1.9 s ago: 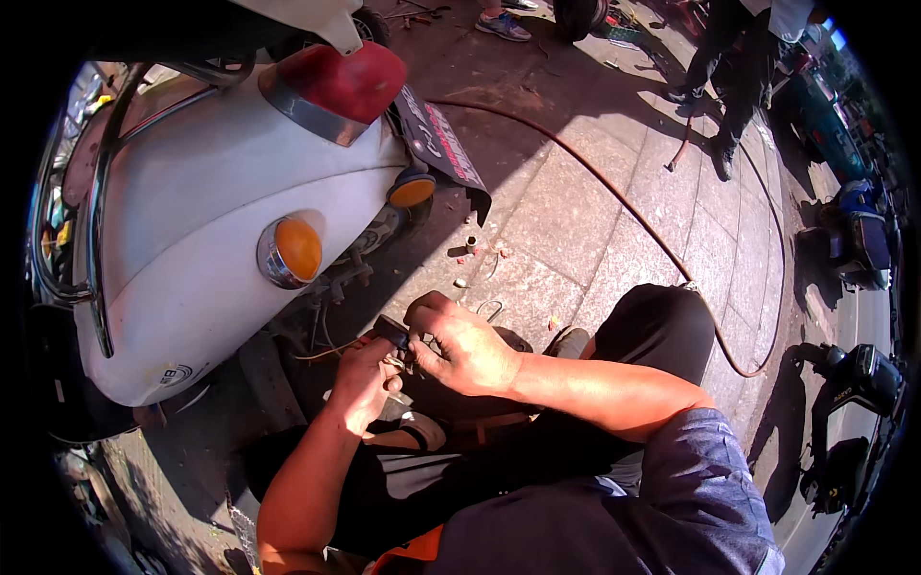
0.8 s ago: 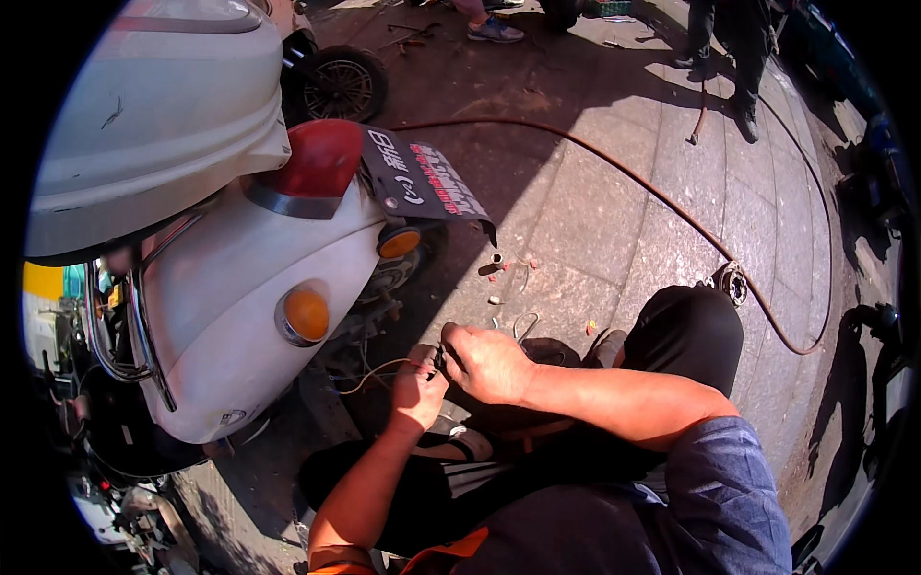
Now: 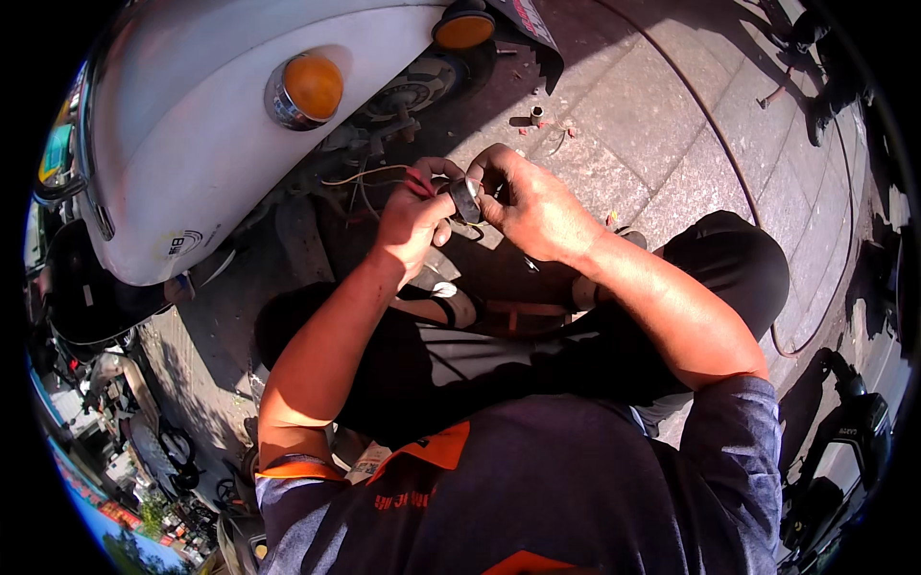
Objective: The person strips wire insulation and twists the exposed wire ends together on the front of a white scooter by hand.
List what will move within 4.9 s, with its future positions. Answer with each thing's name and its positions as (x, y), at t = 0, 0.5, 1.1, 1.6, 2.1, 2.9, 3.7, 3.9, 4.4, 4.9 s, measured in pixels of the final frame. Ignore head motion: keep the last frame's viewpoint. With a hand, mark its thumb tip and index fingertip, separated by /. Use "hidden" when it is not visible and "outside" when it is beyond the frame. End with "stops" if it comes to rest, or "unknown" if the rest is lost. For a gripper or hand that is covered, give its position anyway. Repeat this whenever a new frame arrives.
black electrical tape roll: (465, 200) (460, 210) (453, 197) (452, 187) (441, 179) (457, 178) (467, 185) (473, 197) stops
left hand: (459, 195)/(452, 183) (459, 203)/(450, 189) (448, 187)/(446, 183) (450, 177)/(454, 182) (441, 198)/(450, 179) (462, 190)/(462, 192) (467, 194)/(465, 205) (461, 193)/(462, 210) (460, 205)/(458, 183) (462, 192)/(460, 187)
right hand: (479, 200)/(478, 180) (473, 198)/(474, 189) (468, 201)/(475, 192) (471, 189)/(476, 186) (473, 187)/(477, 188) (472, 197)/(477, 181) (483, 177)/(481, 161) (478, 186)/(475, 175) (481, 189)/(493, 190) (477, 188)/(488, 185)

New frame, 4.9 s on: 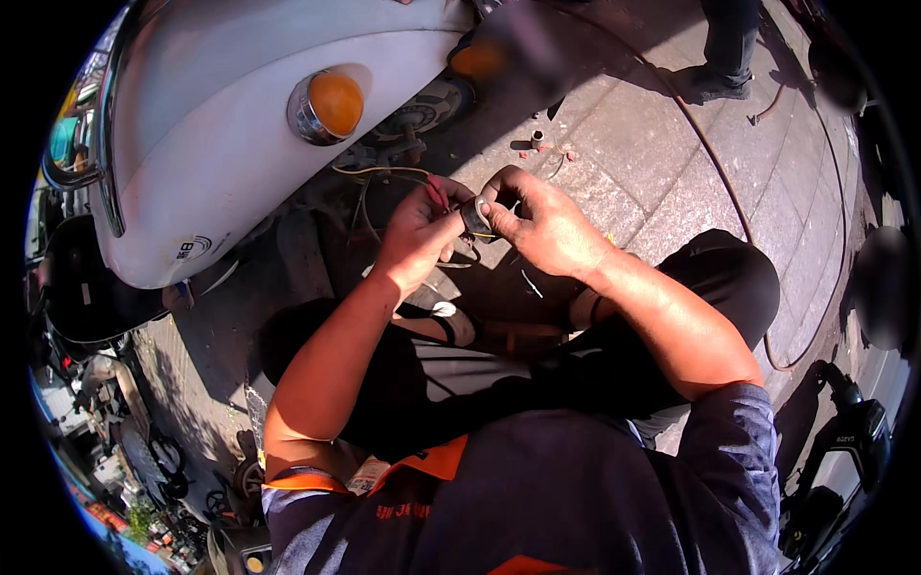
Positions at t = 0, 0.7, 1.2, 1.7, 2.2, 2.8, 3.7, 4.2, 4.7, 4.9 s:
black electrical tape roll: (476, 217) (455, 204) (448, 192) (463, 187) (472, 198) (474, 208) (478, 208) hidden hidden hidden
multicolored wire harness with connectors: (456, 216) (449, 228) (452, 214) (460, 216) (455, 215) (455, 223) (456, 235) (446, 225) (422, 214) (444, 217)
left hand: (470, 209)/(467, 204) (456, 195)/(461, 192) (445, 196)/(456, 185) (452, 194)/(461, 196) (472, 205)/(466, 195) (464, 211)/(457, 207) (468, 212)/(466, 209) (457, 202)/(456, 203) (417, 191)/(420, 200) (438, 204)/(443, 210)
right hand: (485, 205)/(494, 203) (478, 203)/(482, 200) (486, 193)/(486, 195) (487, 200)/(492, 192) (484, 205)/(490, 196) (491, 187)/(489, 195) (479, 234)/(476, 190) (467, 215)/(469, 201) (471, 280)/(466, 268) (503, 230)/(501, 215)

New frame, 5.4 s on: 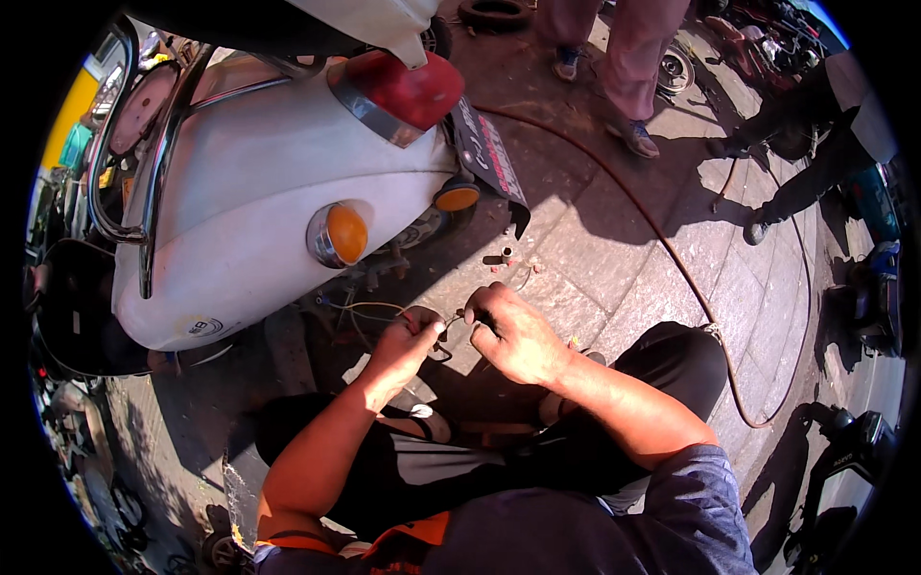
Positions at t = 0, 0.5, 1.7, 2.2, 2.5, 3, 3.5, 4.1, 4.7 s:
multicolored wire harness with connectors: (439, 328) (427, 323) (423, 327) (420, 327) (427, 331) (433, 333) (437, 329) (418, 323) (428, 333)
left hand: (441, 324)/(441, 328) (424, 308)/(429, 305) (413, 332)/(420, 311) (404, 321)/(411, 306) (426, 317)/(432, 300) (443, 330)/(447, 316) (437, 331)/(441, 320) (413, 317)/(414, 308) (430, 329)/(433, 326)
right hand: (484, 333)/(475, 314) (480, 313)/(482, 310) (480, 293)/(478, 281) (457, 318)/(459, 313) (455, 325)/(449, 326) (454, 335)/(447, 338) (455, 337)/(451, 336) (463, 338)/(467, 331) (452, 343)/(451, 321)

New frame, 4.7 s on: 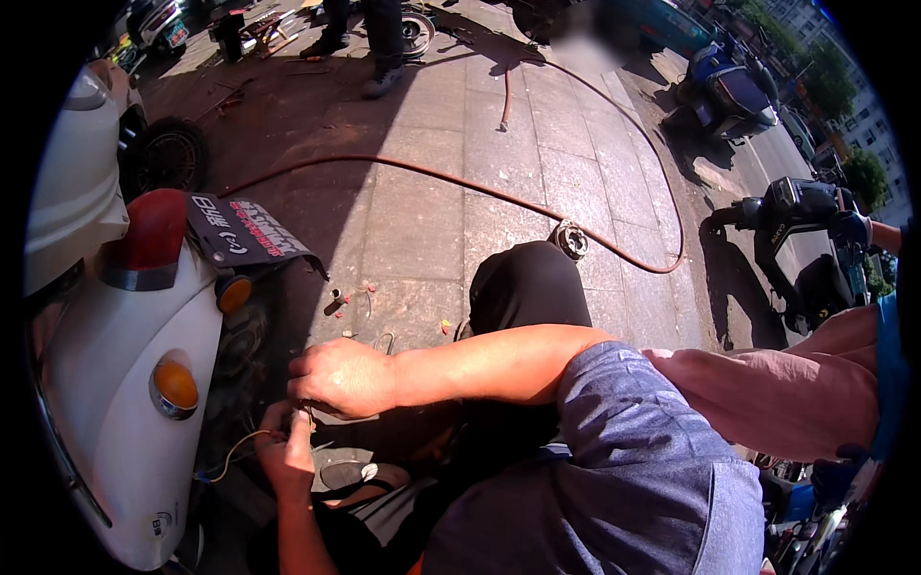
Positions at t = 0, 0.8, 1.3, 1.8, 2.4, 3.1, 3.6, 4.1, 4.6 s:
multicolored wire harness with connectors: (299, 415) (278, 409) (289, 407) (290, 409) (291, 409) (291, 404) (281, 404) (284, 407) (293, 413)
left hand: (301, 410)/(302, 406) (269, 420)/(261, 391) (286, 405)/(277, 392) (288, 406)/(281, 398) (286, 414)/(282, 402) (296, 414)/(280, 401) (276, 404)/(266, 400) (283, 407)/(271, 404) (299, 410)/(307, 404)
right hand: (319, 411)/(306, 394) (302, 379)/(302, 369) (304, 386)/(296, 388) (303, 406)/(297, 399) (300, 393)/(305, 392) (294, 380)/(302, 379) (301, 403)/(298, 392) (294, 388)/(296, 383) (304, 407)/(301, 397)

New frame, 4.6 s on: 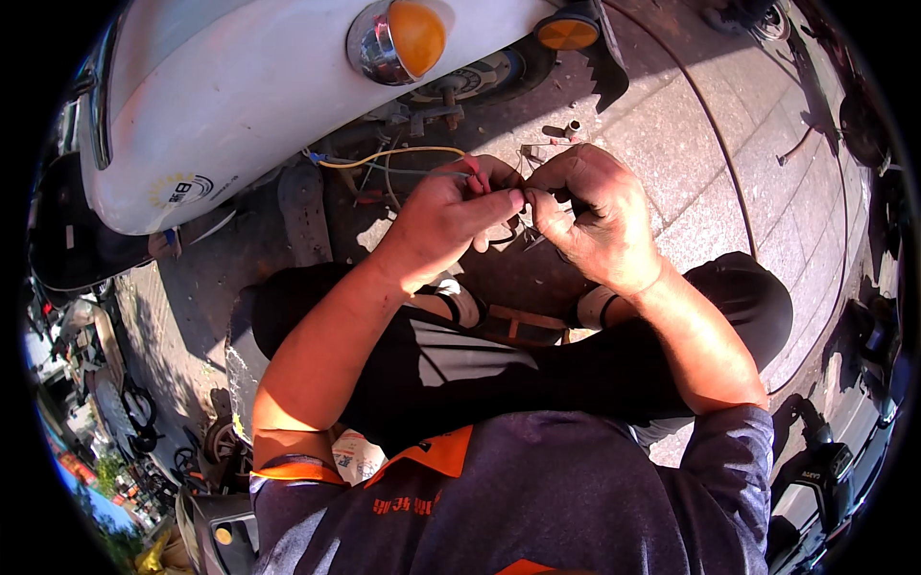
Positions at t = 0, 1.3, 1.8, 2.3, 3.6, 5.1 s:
left hand: (521, 196)/(523, 195) (501, 177)/(504, 164) (521, 193)/(518, 181) (501, 171)/(499, 173) (508, 189)/(492, 181) (506, 183)/(500, 174)
right hand: (534, 199)/(539, 186) (529, 196)/(532, 181) (532, 186)/(533, 182) (529, 201)/(530, 198) (523, 184)/(526, 182) (535, 192)/(541, 182)

